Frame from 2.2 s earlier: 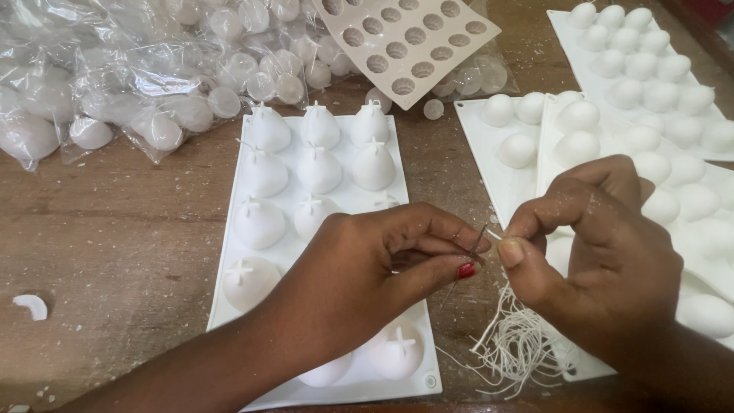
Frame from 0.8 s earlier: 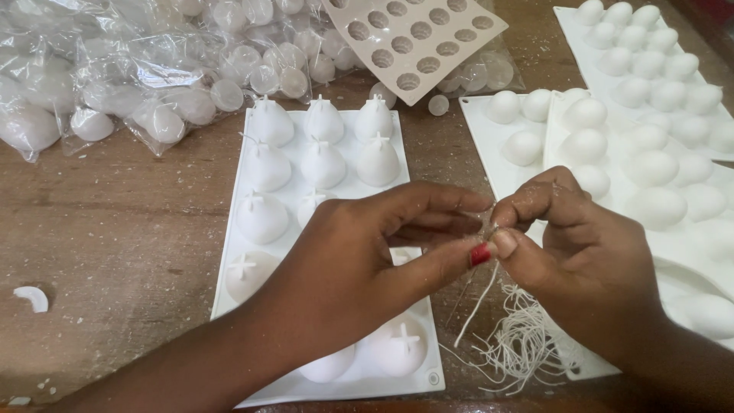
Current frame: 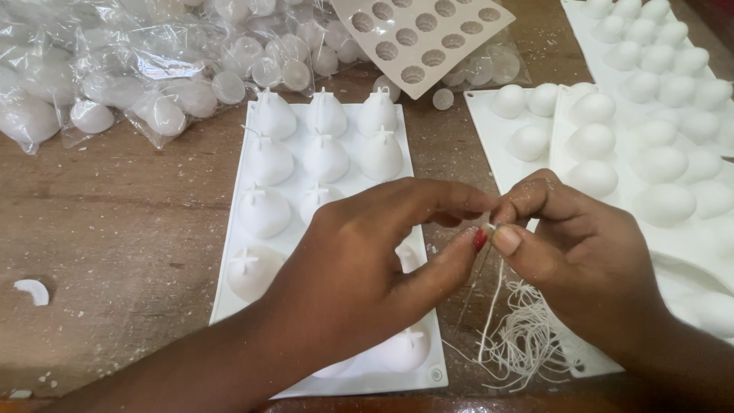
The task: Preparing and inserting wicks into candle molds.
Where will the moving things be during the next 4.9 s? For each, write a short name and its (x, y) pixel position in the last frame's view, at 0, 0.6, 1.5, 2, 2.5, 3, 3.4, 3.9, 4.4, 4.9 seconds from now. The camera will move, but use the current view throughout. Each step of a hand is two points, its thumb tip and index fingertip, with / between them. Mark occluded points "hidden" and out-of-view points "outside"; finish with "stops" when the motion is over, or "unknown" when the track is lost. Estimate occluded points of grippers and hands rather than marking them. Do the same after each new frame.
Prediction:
white silicone mold with pear-shaped cavities: (325, 227) (325, 227) (325, 227) (325, 227) (345, 231) (365, 229) (350, 225) (385, 224) (391, 223) (391, 222)
long metal needle: (476, 273) (471, 248) (481, 254) (544, 197) (526, 196) (504, 176) (482, 174) (484, 208) (465, 219) (464, 218)
white wick string: (497, 289) (471, 271) (468, 205) (516, 255) (553, 257) (507, 250) (493, 257) (528, 277) (509, 303) (503, 302)
left hand: (470, 246)/(473, 207) (464, 238)/(453, 213) (412, 161)/(410, 147) (300, 99)/(294, 83) (279, 113)/(253, 86) (396, 92)/(396, 72) (382, 115)/(373, 88) (390, 83)/(362, 56) (388, 81)/(353, 53) (386, 83)/(349, 52)
right hand: (505, 237)/(496, 233) (493, 234)/(486, 227) (490, 251)/(484, 221) (546, 208)/(532, 209) (531, 191)/(513, 191) (498, 172)/(482, 179) (488, 180)/(473, 182) (482, 203)/(481, 206) (456, 213)/(457, 225) (455, 212)/(458, 225)

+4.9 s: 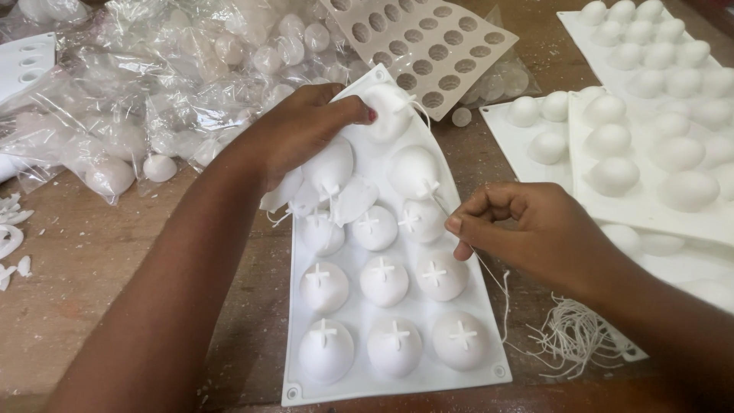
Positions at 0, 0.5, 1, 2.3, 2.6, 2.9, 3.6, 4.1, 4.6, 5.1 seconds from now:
white silicone mold with pear-shaped cavities: (381, 239) (381, 243) (393, 249) (410, 243) (415, 242) (418, 243) (439, 231) (455, 264) (472, 265) (475, 268)
long metal needle: (459, 227) (455, 229) (460, 225) (456, 242) (444, 231) (449, 232) (477, 205) (486, 178) (503, 193) (513, 195)
white wick string: (507, 303) (502, 297) (495, 276) (462, 273) (456, 271) (459, 274) (482, 233) hidden hidden hidden
left hand: (368, 118)/(338, 96) (382, 149)/(377, 112) (416, 196)/(409, 147) (417, 175)/(391, 122) (417, 169)/(387, 117) (422, 169)/(388, 115) (426, 165)/(405, 113) (433, 194)/(437, 182) (457, 214)/(461, 211) (456, 218)/(473, 204)
right hand: (449, 223)/(455, 235) (447, 220)/(452, 229) (455, 216)/(450, 226) (462, 216)/(478, 192) (461, 231)/(475, 203) (457, 242)/(475, 203) (481, 193)/(509, 175) (492, 225)/(503, 205) (513, 190)/(504, 194) (525, 186)/(507, 194)

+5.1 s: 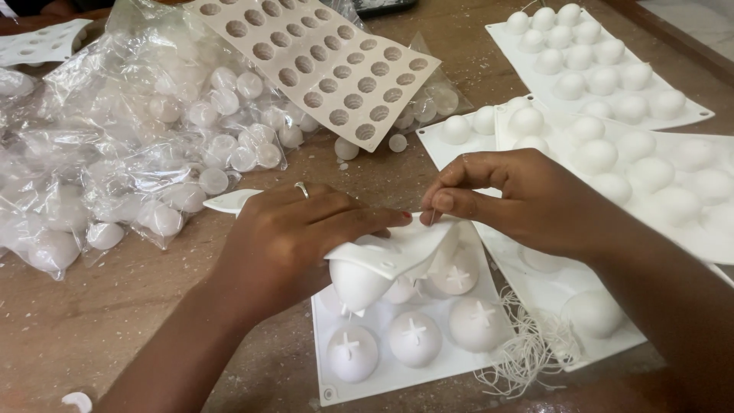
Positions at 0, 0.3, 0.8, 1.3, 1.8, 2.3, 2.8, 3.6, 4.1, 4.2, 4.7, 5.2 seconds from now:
white silicone mold with pear-shaped cavities: (401, 287) (398, 287) (398, 289) (396, 290) (393, 289) (394, 290) (389, 269) (372, 257) (352, 251) (351, 250) (345, 254) (370, 259)
long metal needle: (434, 210) (434, 202) (445, 179) (506, 94) (471, 147) (458, 157) (467, 122) (436, 181) (392, 149) (389, 150) (395, 141) (401, 135)
white wick string: hidden hidden hidden hidden (438, 218) (430, 205) (429, 179) hidden hidden hidden hidden hidden
left hand: (376, 242)/(386, 227) (371, 236)/(381, 227) (367, 241)/(389, 242) (378, 244)/(393, 252) (373, 237)/(380, 231) (370, 244)/(379, 233) (356, 205)/(357, 179) (356, 168)/(356, 95) (408, 381)/(394, 320) (407, 382)/(392, 324) (398, 380)/(381, 333) (384, 190)/(365, 155)
right hand: (440, 202)/(430, 209) (440, 214)/(426, 207) (455, 168)/(440, 167) (522, 80)/(513, 80) (459, 177)/(449, 178) (439, 192)/(433, 194) (463, 120)/(442, 142) (427, 196)/(437, 190) (385, 174)/(392, 156) (381, 172)/(390, 155) (384, 149)/(394, 146) (387, 157)/(397, 161)

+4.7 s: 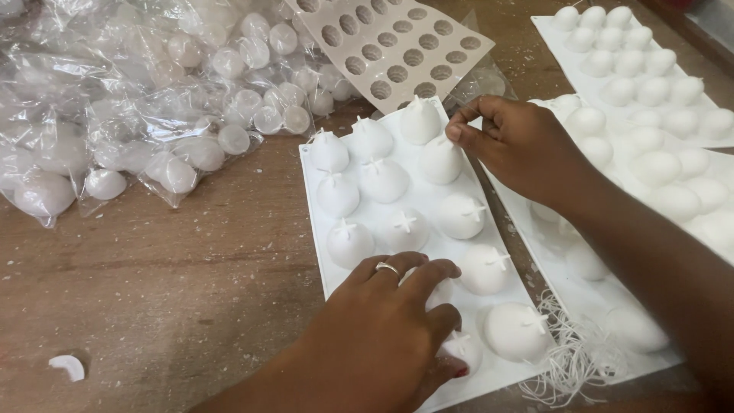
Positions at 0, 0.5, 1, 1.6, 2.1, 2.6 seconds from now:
white silicone mold with pear-shaped cavities: (411, 241) (418, 248) (418, 250) (431, 261) (427, 248) (436, 266)
long metal needle: (463, 126) (467, 121) (474, 118) (538, 77) (546, 103) (545, 156)
left hand: (462, 381)/(441, 329) (443, 178)/(427, 137) (441, 182)/(428, 156) (438, 403)/(416, 310) (380, 339)/(365, 315) (466, 307)/(470, 270)
right hand: (452, 133)/(458, 133) (451, 142)/(455, 149) (457, 137)/(460, 142) (546, 85)/(515, 102) (539, 92)/(523, 96) (553, 144)/(538, 138)

